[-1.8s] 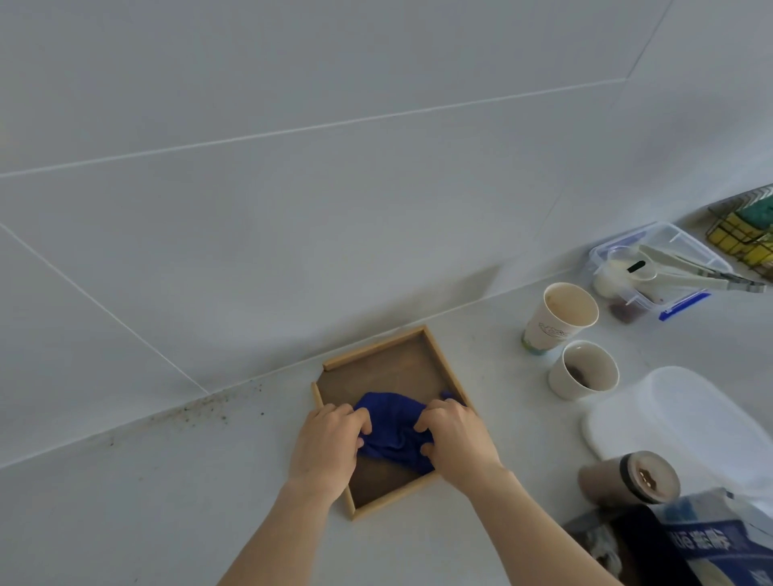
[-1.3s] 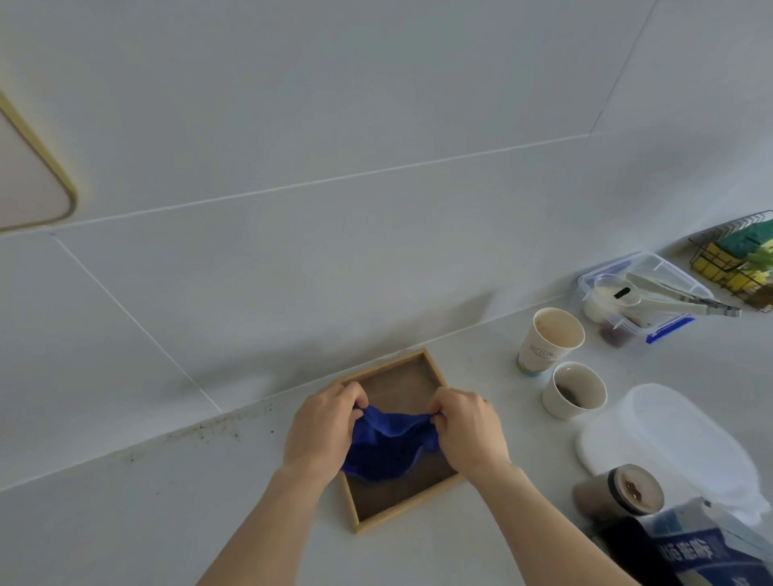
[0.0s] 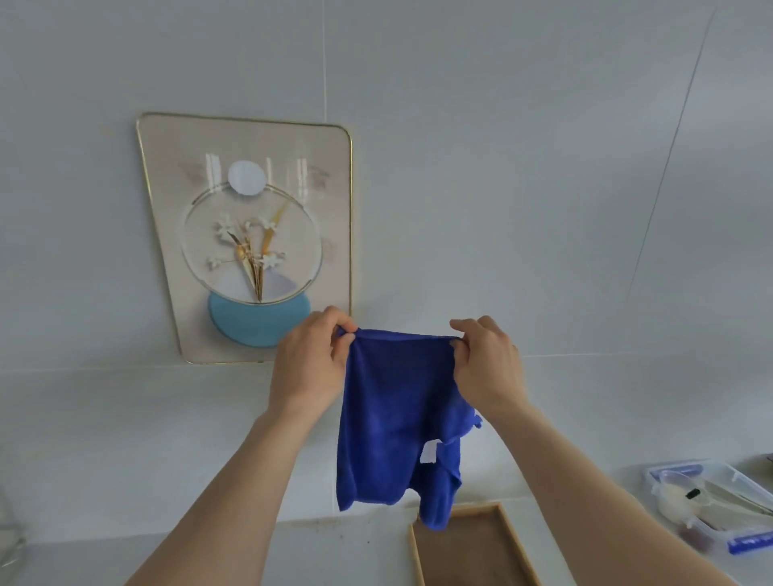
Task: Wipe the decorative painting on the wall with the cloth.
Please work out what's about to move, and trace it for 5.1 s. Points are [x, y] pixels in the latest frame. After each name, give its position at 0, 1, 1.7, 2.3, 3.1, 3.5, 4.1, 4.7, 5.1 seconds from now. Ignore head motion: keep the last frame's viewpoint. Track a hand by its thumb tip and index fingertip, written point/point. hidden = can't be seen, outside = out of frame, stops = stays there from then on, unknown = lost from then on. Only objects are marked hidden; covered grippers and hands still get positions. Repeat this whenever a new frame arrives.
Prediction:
blue cloth: [401, 417] [258, 397] [315, 334] [323, 174] [319, 187] [309, 231] [330, 323] [341, 323] [301, 191]
left hand: [345, 334]/[350, 331] [239, 293]/[243, 290] [233, 279]/[229, 270] [262, 229]/[253, 201] [275, 240]/[261, 203] stops
right hand: [464, 338]/[452, 321] [256, 357]/[252, 387] [339, 224]/[334, 255] [297, 185]/[309, 203] [303, 183]/[310, 186] [315, 235]/[307, 242] [338, 378]/[328, 360] [340, 249]/[333, 251] [319, 140]/[321, 112]

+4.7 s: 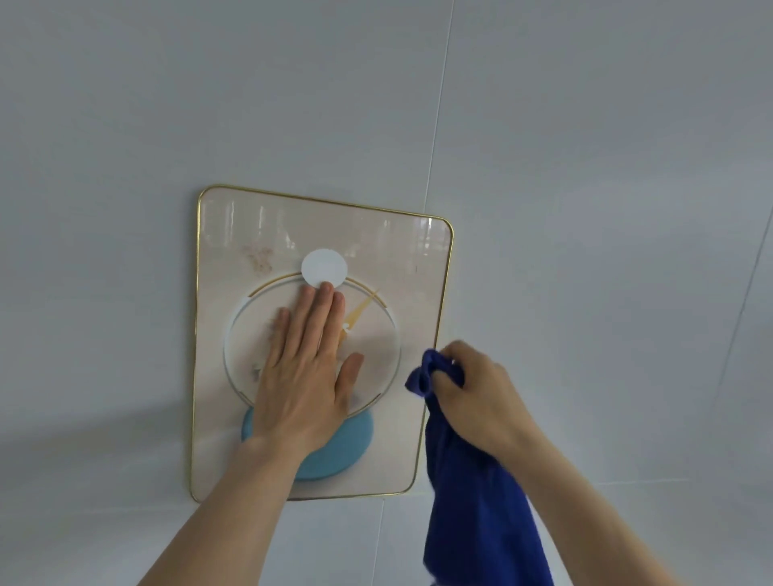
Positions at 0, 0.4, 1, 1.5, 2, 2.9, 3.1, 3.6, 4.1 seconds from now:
blue cloth: [473, 495] [408, 298] [401, 314] [387, 339] [387, 362] [398, 498] [362, 463] [266, 308] [245, 324]
left hand: [352, 351]/[332, 295] [352, 348]/[334, 296] [349, 351]/[333, 298] [351, 347]/[333, 297] [349, 349]/[333, 296] [333, 370]/[318, 315] [274, 365]/[251, 309] [148, 295]/[123, 239] [151, 297]/[126, 241]
right hand: [444, 371]/[435, 373] [429, 236]/[439, 207] [389, 248]/[404, 231] [375, 278]/[401, 237] [400, 321]/[399, 292] [419, 466]/[391, 471] [406, 377]/[380, 391] [299, 248]/[284, 201] [258, 261]/[255, 224]

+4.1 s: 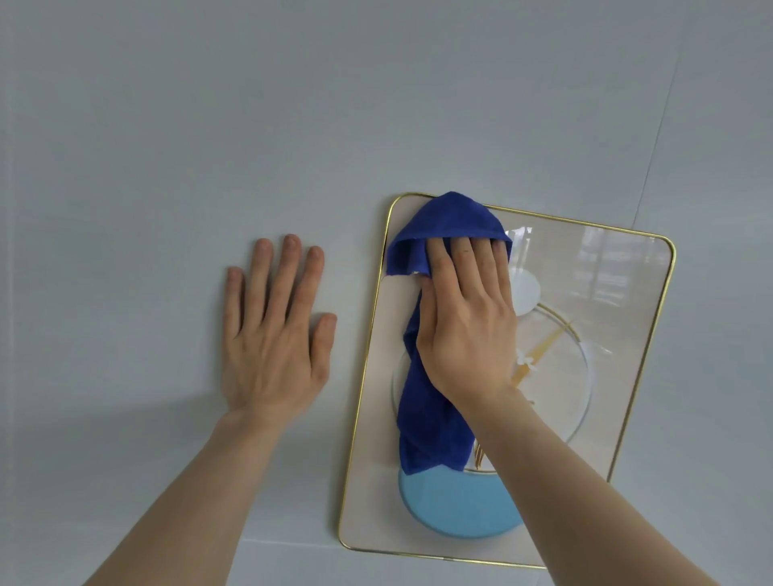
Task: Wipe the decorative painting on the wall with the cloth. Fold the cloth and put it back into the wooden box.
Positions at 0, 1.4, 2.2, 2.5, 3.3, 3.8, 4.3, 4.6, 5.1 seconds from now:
blue cloth: [423, 350] [382, 531] outside outside outside outside outside outside outside
left hand: [320, 312]/[304, 250] [323, 313]/[305, 251] [321, 333]/[311, 294] [323, 510]/[339, 516] outside outside outside outside outside
right hand: [442, 278]/[441, 236] [393, 549]/[375, 529] outside outside outside outside outside outside outside

